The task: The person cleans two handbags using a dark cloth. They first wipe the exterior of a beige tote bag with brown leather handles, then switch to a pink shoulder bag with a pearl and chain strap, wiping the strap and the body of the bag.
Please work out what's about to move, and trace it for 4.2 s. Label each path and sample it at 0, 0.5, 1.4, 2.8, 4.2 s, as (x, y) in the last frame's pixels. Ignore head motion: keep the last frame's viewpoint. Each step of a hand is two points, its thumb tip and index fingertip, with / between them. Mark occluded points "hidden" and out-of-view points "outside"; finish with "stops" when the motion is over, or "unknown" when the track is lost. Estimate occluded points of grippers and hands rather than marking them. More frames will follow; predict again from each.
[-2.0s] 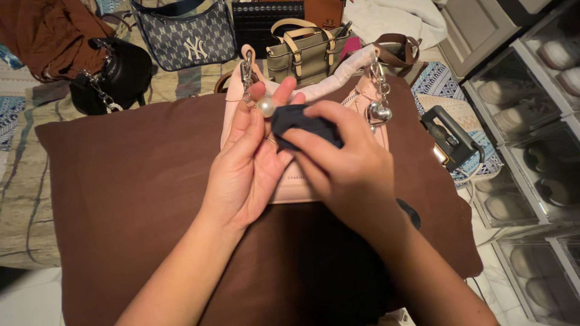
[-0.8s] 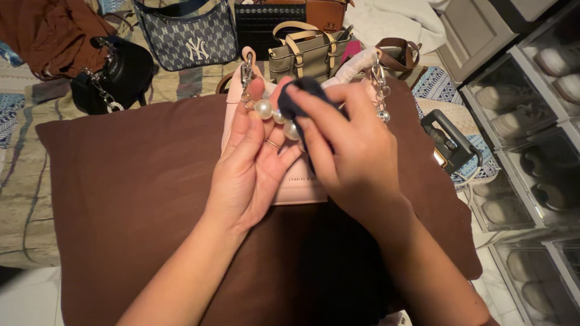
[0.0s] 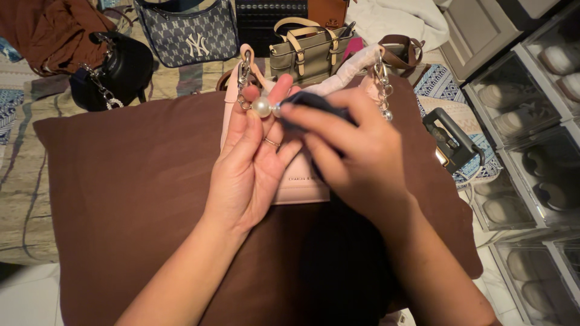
left hand: (251, 115)/(256, 89) (252, 116)/(256, 93) (270, 127)/(257, 90) (263, 123)/(250, 78) (279, 137)/(274, 98)
right hand: (305, 131)/(291, 107) (316, 122)/(310, 96) (315, 133)/(322, 111) (313, 159)/(326, 125) (311, 151)/(296, 128)

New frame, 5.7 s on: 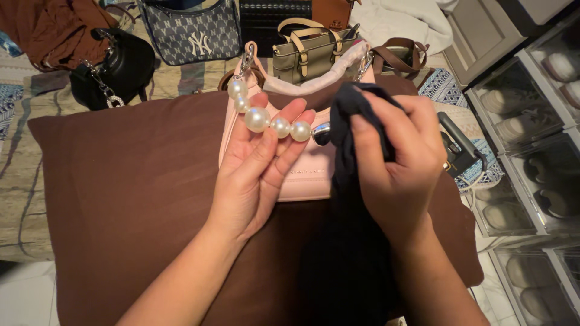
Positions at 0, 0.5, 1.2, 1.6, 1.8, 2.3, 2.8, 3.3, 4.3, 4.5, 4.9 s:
left hand: (268, 130)/(267, 93) (266, 131)/(265, 96) (264, 132)/(270, 96) (288, 147)/(288, 123) (283, 144)/(286, 121) (281, 140)/(287, 117) (270, 131)/(280, 119) (264, 129)/(275, 118) (264, 134)/(277, 117) (265, 139)/(281, 119) (270, 142)/(285, 126)
right hand: (357, 115)/(364, 88) (346, 125)/(355, 100) (319, 151)/(334, 120) (326, 155)/(334, 130) (337, 154)/(337, 129) (335, 156)/(347, 115) (326, 155)/(334, 116) (349, 152)/(339, 116) (340, 145)/(345, 115) (365, 129)/(353, 100) (359, 146)/(346, 119)

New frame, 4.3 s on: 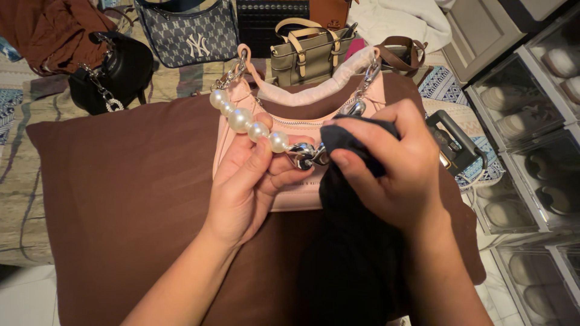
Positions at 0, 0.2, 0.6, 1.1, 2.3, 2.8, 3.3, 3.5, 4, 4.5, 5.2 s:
dark cloth: (350, 213) (351, 206) (351, 215) (357, 211) (360, 202) (366, 202) (378, 210) (377, 173) (362, 172) (345, 188) (339, 244)
left hand: (261, 140)/(275, 122) (263, 145)/(279, 124) (267, 147)/(283, 131) (266, 152)/(283, 133) (278, 155)/(299, 135) (278, 142)/(287, 127) (299, 121)/(259, 69) (279, 100)/(257, 76) (276, 95)/(264, 76) (239, 98)/(250, 92) (220, 101)/(248, 79)
right hand: (338, 149)/(342, 120) (363, 133)/(351, 105) (357, 151)/(344, 123) (355, 145)/(345, 115) (395, 103)/(352, 108) (409, 127)/(380, 118) (451, 109)/(402, 128) (439, 113)/(392, 76) (399, 113)/(373, 92) (377, 149)/(359, 112) (272, 159)/(262, 119)

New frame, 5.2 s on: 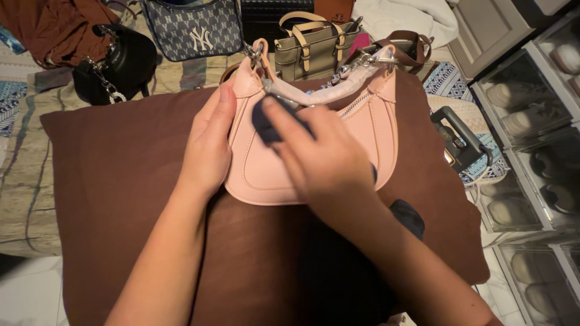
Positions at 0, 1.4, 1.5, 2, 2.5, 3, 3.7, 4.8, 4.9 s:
left hand: (226, 91)/(253, 69) (227, 91)/(252, 73) (223, 91)/(251, 71) (219, 90)/(252, 74) (219, 91)/(251, 74) (213, 89)/(250, 74) (205, 88)/(247, 72) (230, 96)/(249, 72) (228, 95)/(249, 74)
right hand: (277, 150)/(268, 109) (266, 145)/(259, 114) (270, 140)/(260, 104) (270, 140)/(264, 94) (278, 155)/(257, 126) (275, 164)/(245, 140) (279, 167)/(249, 136) (286, 164)/(262, 127) (281, 177)/(253, 150)

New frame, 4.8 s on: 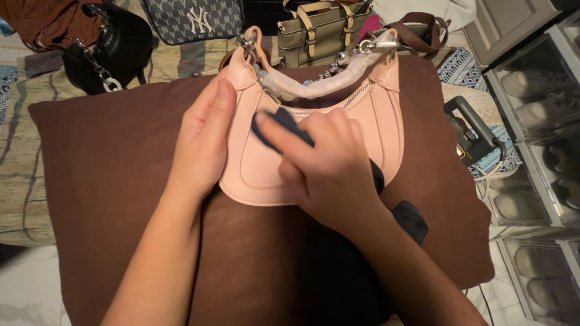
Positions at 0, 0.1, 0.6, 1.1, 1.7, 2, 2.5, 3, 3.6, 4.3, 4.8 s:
dark cloth: (346, 237) (346, 239) (347, 238) (345, 240) (346, 241) (345, 250) (346, 255) (345, 255) (347, 250) (347, 239) (346, 241)
left hand: (227, 85)/(249, 57) (224, 84)/(249, 59) (214, 82)/(246, 58) (213, 83)/(248, 61) (215, 84)/(249, 60) (215, 83)/(247, 63) (210, 80)/(249, 62) (214, 83)/(248, 61) (224, 88)/(247, 59) stops
right hand: (288, 161)/(262, 120) (282, 175)/(252, 146) (290, 155)/(262, 110) (285, 163)/(246, 126) (290, 167)/(249, 134) (277, 180)/(237, 151) (272, 194)/(234, 178) (268, 202)/(234, 193) (280, 181)/(250, 166) (288, 132)/(273, 96) (291, 151)/(262, 122)

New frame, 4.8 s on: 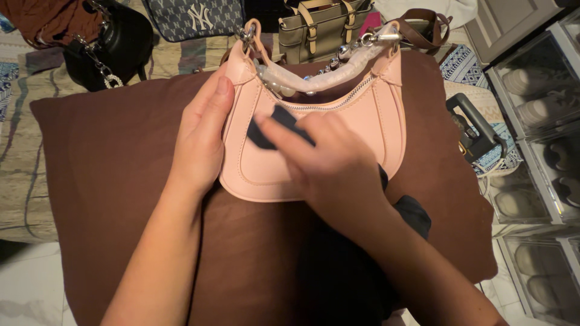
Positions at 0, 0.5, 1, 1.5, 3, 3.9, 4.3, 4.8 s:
dark cloth: (347, 237) (343, 238) (342, 252) (343, 253) (349, 248) (348, 258) (351, 241) (351, 248)
left hand: (225, 82)/(247, 57) (222, 86)/(245, 58) (223, 85)/(244, 57) (221, 86)/(244, 58) (236, 93)/(248, 57) (235, 91)/(248, 54) stops
right hand: (291, 148)/(262, 119) (271, 154)/(239, 124) (258, 182)/(241, 170) (260, 176)/(236, 163) (280, 183)/(248, 176) (273, 207)/(242, 197) (291, 185)/(265, 165) (275, 189)/(248, 174)

